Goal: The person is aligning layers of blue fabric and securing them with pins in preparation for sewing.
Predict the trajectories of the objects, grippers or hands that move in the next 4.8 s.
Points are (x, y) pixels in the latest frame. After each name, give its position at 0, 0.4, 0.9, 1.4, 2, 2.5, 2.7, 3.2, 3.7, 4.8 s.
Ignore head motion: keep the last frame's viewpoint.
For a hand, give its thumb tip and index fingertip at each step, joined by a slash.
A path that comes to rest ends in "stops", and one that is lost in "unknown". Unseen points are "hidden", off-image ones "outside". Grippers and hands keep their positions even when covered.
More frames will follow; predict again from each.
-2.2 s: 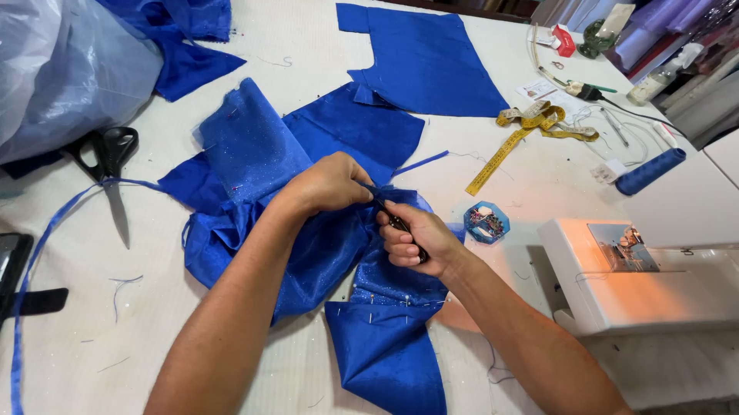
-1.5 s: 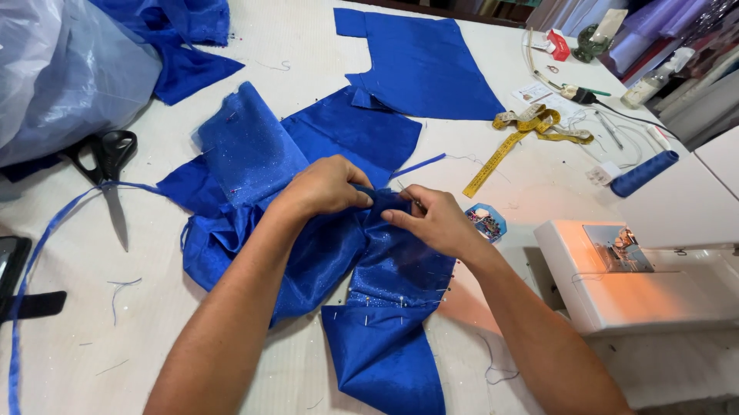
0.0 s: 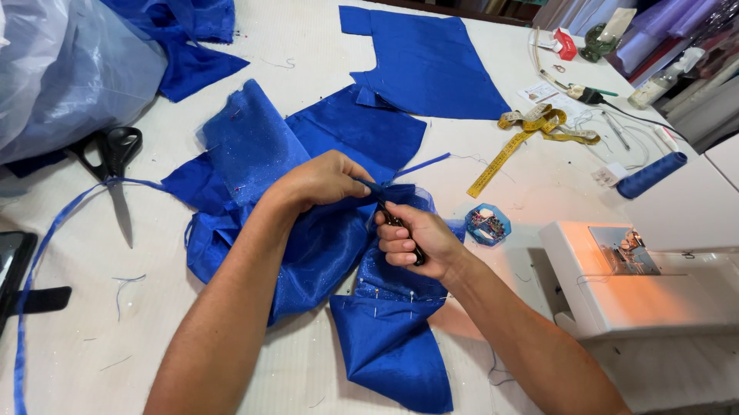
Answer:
small black thread snips: (397, 222) (396, 221) (396, 221) (405, 200) (420, 196) (424, 197) (442, 189) (424, 202) (404, 217) (406, 211)
pinned glittery blue fabric panel: (393, 309) (393, 309) (392, 308) (391, 309) (389, 312) (389, 307) (400, 283) (396, 284) stops
left hand: (368, 190)/(378, 184) (368, 191)/(377, 185) (365, 191)/(375, 184) (363, 195)/(368, 187) (366, 178)/(373, 169) (375, 187)/(380, 186) (364, 175)/(369, 174) (372, 192)/(376, 186) (368, 195)/(377, 184) (368, 193)/(379, 181)
right hand: (387, 203)/(377, 217) (388, 202)/(379, 216) (387, 202)/(379, 214) (382, 213)/(391, 206) (390, 214)/(403, 199) (402, 211)/(413, 201) (420, 199)/(427, 194) (424, 174)/(404, 180) (397, 191)/(384, 215) (399, 186)/(387, 207)

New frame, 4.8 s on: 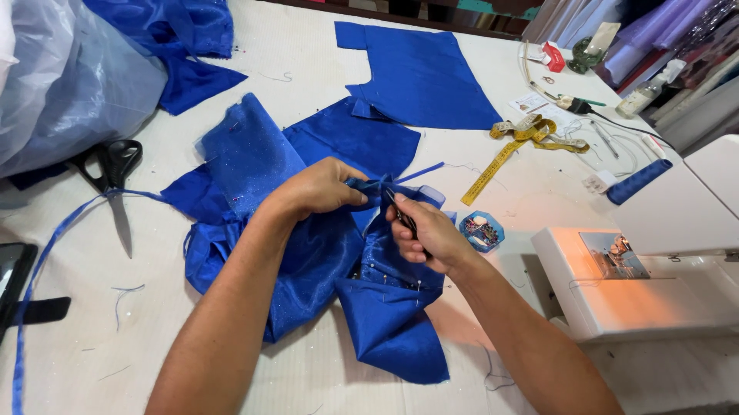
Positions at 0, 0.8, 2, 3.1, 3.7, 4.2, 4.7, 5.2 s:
small black thread snips: (404, 218) (407, 216) (402, 211) (478, 179) (710, 242) (455, 237) (494, 229) (489, 225)
pinned glittery blue fabric panel: (393, 290) (395, 291) (393, 288) (406, 272) (423, 358) (351, 356) (357, 345) (358, 338)
blue embroidered bodice with ribbon straps: (259, 210) (287, 223) (287, 223) (281, 201) stops
left hand: (367, 201)/(378, 189) (359, 195)/(371, 183) (355, 192)/(363, 185) (417, 314)/(397, 274) (341, 347)/(351, 332) (305, 297)/(307, 288) (304, 287)/(306, 266) outside/(456, 401)
right hand: (397, 194)/(385, 215) (406, 188)/(387, 220) (396, 191)/(385, 213) (456, 191)/(450, 185) (609, 253)/(624, 232) (438, 259)/(431, 245) (456, 242)/(458, 227) (452, 229)/(454, 223)

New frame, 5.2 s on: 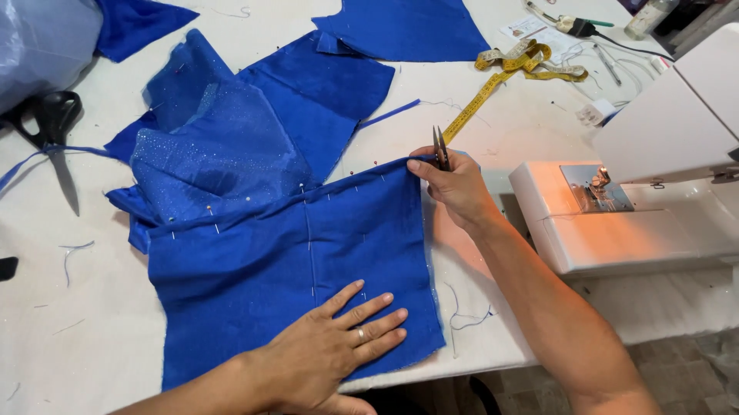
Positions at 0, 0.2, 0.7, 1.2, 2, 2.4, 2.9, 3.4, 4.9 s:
small black thread snips: (441, 152) (432, 148) (447, 146) (490, 117) (492, 311) (480, 319) (490, 253) stops
pinned glittery blue fabric panel: (303, 277) (306, 269) (314, 286) (322, 266) (319, 221) (326, 223) (307, 230) (308, 232) (300, 277)
blue embroidered bodice with ribbon straps: (208, 144) (208, 144) (208, 144) (208, 144) (208, 144) (208, 144) (208, 144) (175, 118) (234, 2)
left hand: outside/(406, 333) (375, 414)/(411, 335) (346, 203)/(345, 169) (242, 238)/(218, 227) (255, 304)/(284, 284) (371, 410)/(383, 312) (162, 231)/(136, 185) (169, 173)/(156, 180) outside
right hand: (411, 163)/(414, 158) (404, 158)/(406, 152) (417, 158)/(416, 148) (454, 131)/(450, 115) (496, 313)/(464, 309) (486, 311)/(456, 307) (480, 263)/(492, 224) (257, 333)/(238, 277) (302, 52)/(306, 9)

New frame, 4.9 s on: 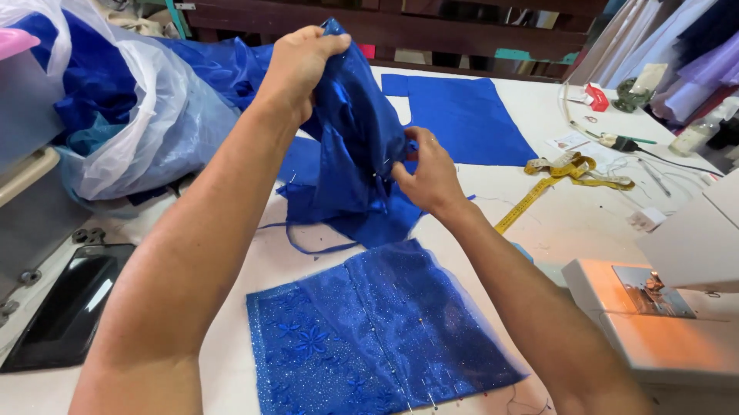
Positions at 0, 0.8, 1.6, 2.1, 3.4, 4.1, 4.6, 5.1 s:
pinned glittery blue fabric panel: (375, 334) (375, 334) (373, 337) (370, 353) (333, 360) (374, 349) (404, 314) (450, 371)
blue embroidered bodice with ribbon straps: (358, 133) (378, 174) (386, 192) stops
left hand: (349, 39)/(336, 49) (328, 128)/(316, 140) (342, 250)/(327, 256) (344, 306)/(320, 297) outside (177, 351)/(178, 350) (347, 237)/(351, 220) (330, 316)/(328, 317)
right hand: (395, 163)/(400, 134) (455, 140)/(450, 123) (450, 282)/(465, 284) (466, 320)/(482, 317) (497, 334)/(498, 330) (438, 343)/(437, 340) (469, 320)/(507, 307) (453, 286)/(456, 282)

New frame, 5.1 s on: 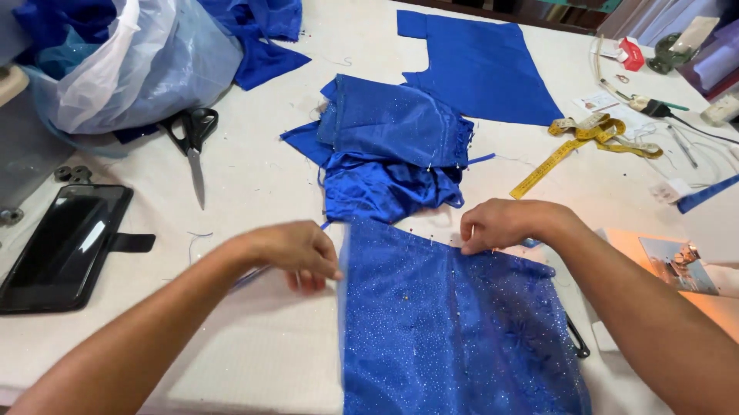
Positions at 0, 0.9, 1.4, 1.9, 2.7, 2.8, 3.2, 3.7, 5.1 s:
pinned glittery blue fabric panel: (456, 329) (441, 310) stops
blue embroidered bodice with ribbon straps: (393, 144) (386, 132) (274, 138) (78, 148) (189, 234) (196, 236) (202, 230) (203, 208) (207, 245)
left hand: (336, 269)/(334, 270) (340, 95)/(344, 77) unknown
right hand: (467, 245)/(469, 240) (448, 89)/(449, 84) unknown

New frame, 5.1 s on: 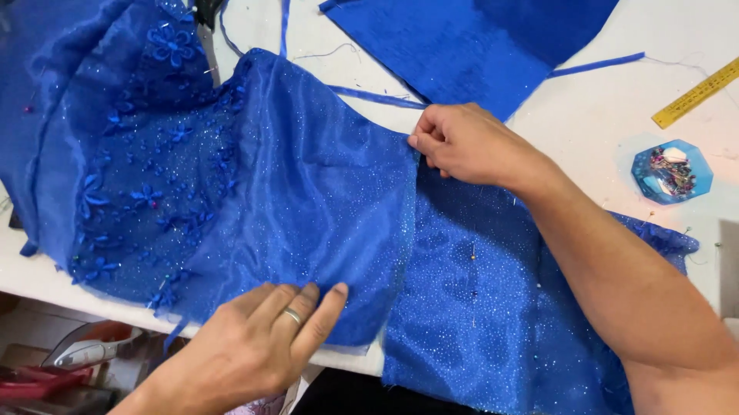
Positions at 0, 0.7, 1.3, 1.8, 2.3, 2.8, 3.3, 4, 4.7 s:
blue embroidered bodice with ribbon straps: (214, 190) (220, 189) (221, 186) (231, 147) stops
left hand: (311, 316)/(339, 290) (360, 325)/(382, 309) (434, 221)/(422, 157) (423, 229)/(424, 156) (412, 204)/(418, 148) (402, 153)/(401, 128) (412, 145)/(395, 138) (410, 178)/(423, 148) (411, 199)/(424, 159)
right hand: (409, 139)/(421, 155) (409, 141)/(420, 154) (438, 132)/(440, 134) (451, 176)/(446, 166) (427, 207)/(418, 160) (435, 213)/(423, 164) (439, 209)/(423, 156) (435, 211)/(424, 157) (447, 207)/(440, 154)

